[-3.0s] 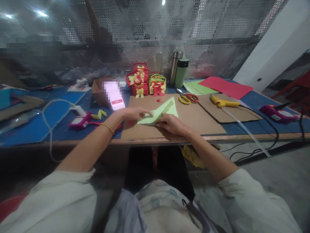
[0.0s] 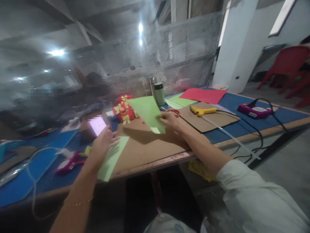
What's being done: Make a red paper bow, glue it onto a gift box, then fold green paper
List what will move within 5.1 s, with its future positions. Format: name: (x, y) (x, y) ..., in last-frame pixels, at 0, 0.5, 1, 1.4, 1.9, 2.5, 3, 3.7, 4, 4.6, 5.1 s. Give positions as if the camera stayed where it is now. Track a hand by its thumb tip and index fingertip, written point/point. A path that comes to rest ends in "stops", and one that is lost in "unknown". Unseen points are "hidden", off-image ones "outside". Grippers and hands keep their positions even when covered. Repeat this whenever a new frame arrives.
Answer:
light green square paper sheet: (147, 113) (139, 139) (149, 140) (155, 147) (154, 150) (154, 150) (155, 151) (153, 145) (152, 145) (150, 138) (151, 140)
left hand: (113, 131)/(113, 128) (126, 135)/(125, 134) (136, 137)/(136, 130) (137, 143)/(135, 129) (156, 155)/(150, 139) (149, 148)/(141, 136) (155, 147)/(147, 134) (147, 169)/(150, 150) (135, 167)/(145, 159) (133, 140)/(128, 149) (133, 141)/(134, 136)
right hand: (155, 119)/(158, 122) (165, 123)/(168, 126) (160, 126)/(157, 121) (165, 133)/(163, 121) (150, 149)/(149, 136) (152, 144)/(152, 132) (157, 142)/(158, 131) (167, 168)/(158, 148) (166, 163)/(157, 152) (166, 134)/(171, 137) (169, 134)/(166, 130)

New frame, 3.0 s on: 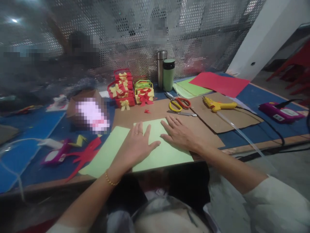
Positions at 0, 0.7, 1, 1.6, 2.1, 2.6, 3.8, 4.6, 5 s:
light green square paper sheet: (157, 144) (157, 139) (156, 140) (154, 133) (154, 133) (153, 134) (156, 136) stops
left hand: (158, 141)/(149, 125) (149, 166)/(152, 144) (135, 162)/(147, 155) (134, 134)/(128, 143) (134, 133)/(134, 126) (134, 135)/(136, 130) (135, 138)/(138, 135) stops
right hand: (161, 135)/(162, 122) (171, 166)/(163, 144) (172, 164)/(162, 149) (173, 128)/(178, 133) (175, 128)/(173, 122) (175, 129)/(172, 129) (175, 130)/(172, 131) stops

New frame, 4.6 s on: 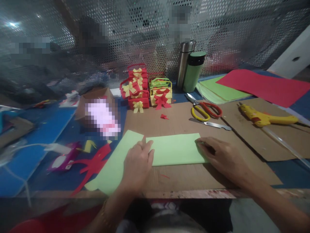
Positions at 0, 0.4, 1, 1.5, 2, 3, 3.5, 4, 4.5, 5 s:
left hand: (150, 150)/(152, 143) (150, 150)/(152, 143) (162, 155)/(152, 145) (159, 152)/(163, 144) (157, 154)/(167, 144) (170, 158)/(165, 143) stops
right hand: (202, 145)/(197, 145) (202, 145)/(197, 146) (200, 146)/(197, 146) (199, 146)/(198, 146) (201, 143)/(197, 143) (187, 167)/(182, 166) (194, 169)/(189, 172) (211, 162)/(217, 171) (193, 161)/(208, 168) (217, 156)/(234, 165)

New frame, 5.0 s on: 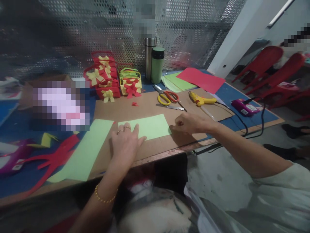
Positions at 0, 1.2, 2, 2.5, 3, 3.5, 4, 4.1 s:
left hand: (141, 137)/(136, 126) (149, 138)/(141, 142) (122, 145)/(119, 148) (113, 145)/(111, 152) (147, 160)/(141, 144) (151, 162)/(142, 140) (153, 162)/(146, 139) (153, 163)/(146, 139)
right hand: (174, 129)/(183, 132) (160, 136)/(162, 139) (158, 137)/(162, 138) (157, 137)/(162, 137) (158, 136)/(161, 137) (159, 135)/(163, 136) (149, 153)/(147, 145) (155, 149)/(154, 146)

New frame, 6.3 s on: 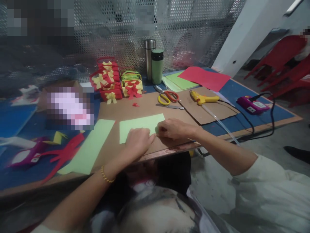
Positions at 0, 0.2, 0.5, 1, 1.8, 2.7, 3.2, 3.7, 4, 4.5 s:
light green square paper sheet: (142, 127) (142, 126) (143, 127) (143, 128) (143, 128) (144, 134) (148, 136) (145, 128) stops
left hand: (154, 134)/(147, 140) (152, 135)/(146, 142) (140, 138)/(134, 147) (116, 142)/(112, 151) (145, 166)/(140, 139) (119, 153)/(128, 152) (128, 140)/(129, 145) (129, 140)/(131, 130) (130, 139)/(129, 129) (128, 140)/(128, 129)
right hand: (159, 134)/(160, 135) (159, 134)/(160, 134) (159, 134)/(161, 134) (159, 134)/(162, 135) (156, 117)/(156, 118) (169, 149)/(160, 148) (166, 134)/(165, 136) (164, 132)/(163, 128) (167, 130)/(167, 125) (169, 130)/(170, 123)

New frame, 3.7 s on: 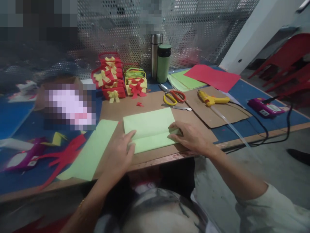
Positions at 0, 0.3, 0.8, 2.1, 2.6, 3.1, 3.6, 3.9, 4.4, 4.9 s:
left hand: (133, 143)/(135, 132) (134, 142)/(133, 131) (132, 142)/(132, 130) (128, 146)/(121, 128) (127, 147)/(126, 142) (129, 145)/(129, 147) (131, 148)/(139, 139) (134, 149)/(146, 136) (138, 147)/(151, 140) (141, 148)/(154, 141)
right hand: (170, 135)/(169, 130) (174, 133)/(174, 127) (176, 132)/(177, 125) (175, 132)/(178, 127) (176, 132)/(178, 127) (177, 132)/(177, 126) (178, 132)/(176, 125) (178, 133)/(177, 127) (177, 132)/(176, 135) (160, 155)/(157, 154)

